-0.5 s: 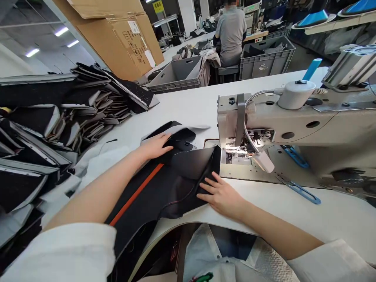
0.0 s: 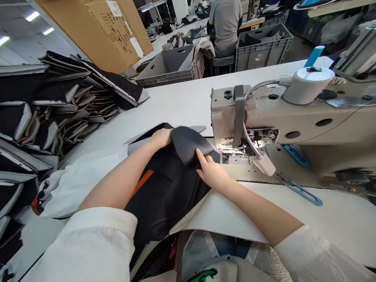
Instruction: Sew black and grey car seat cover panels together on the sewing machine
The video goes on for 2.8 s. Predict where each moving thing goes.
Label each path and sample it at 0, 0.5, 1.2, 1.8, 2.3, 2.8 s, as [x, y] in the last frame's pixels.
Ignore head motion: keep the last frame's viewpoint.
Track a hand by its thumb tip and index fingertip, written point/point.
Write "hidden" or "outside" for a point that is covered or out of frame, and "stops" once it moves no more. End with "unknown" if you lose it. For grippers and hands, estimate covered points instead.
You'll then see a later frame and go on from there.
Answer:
black and grey car seat cover: [164, 180] [156, 183] [170, 178] [174, 176] stops
left hand: [170, 137]/[173, 133] [175, 176]/[177, 156] [216, 184]/[222, 168] [215, 178]/[226, 161] [221, 178]/[227, 160] [216, 181]/[225, 167]
right hand: [200, 170]/[198, 155] [201, 181]/[196, 167] [219, 200]/[211, 196] [221, 201]/[213, 194] [223, 198]/[217, 194] [224, 202]/[219, 199]

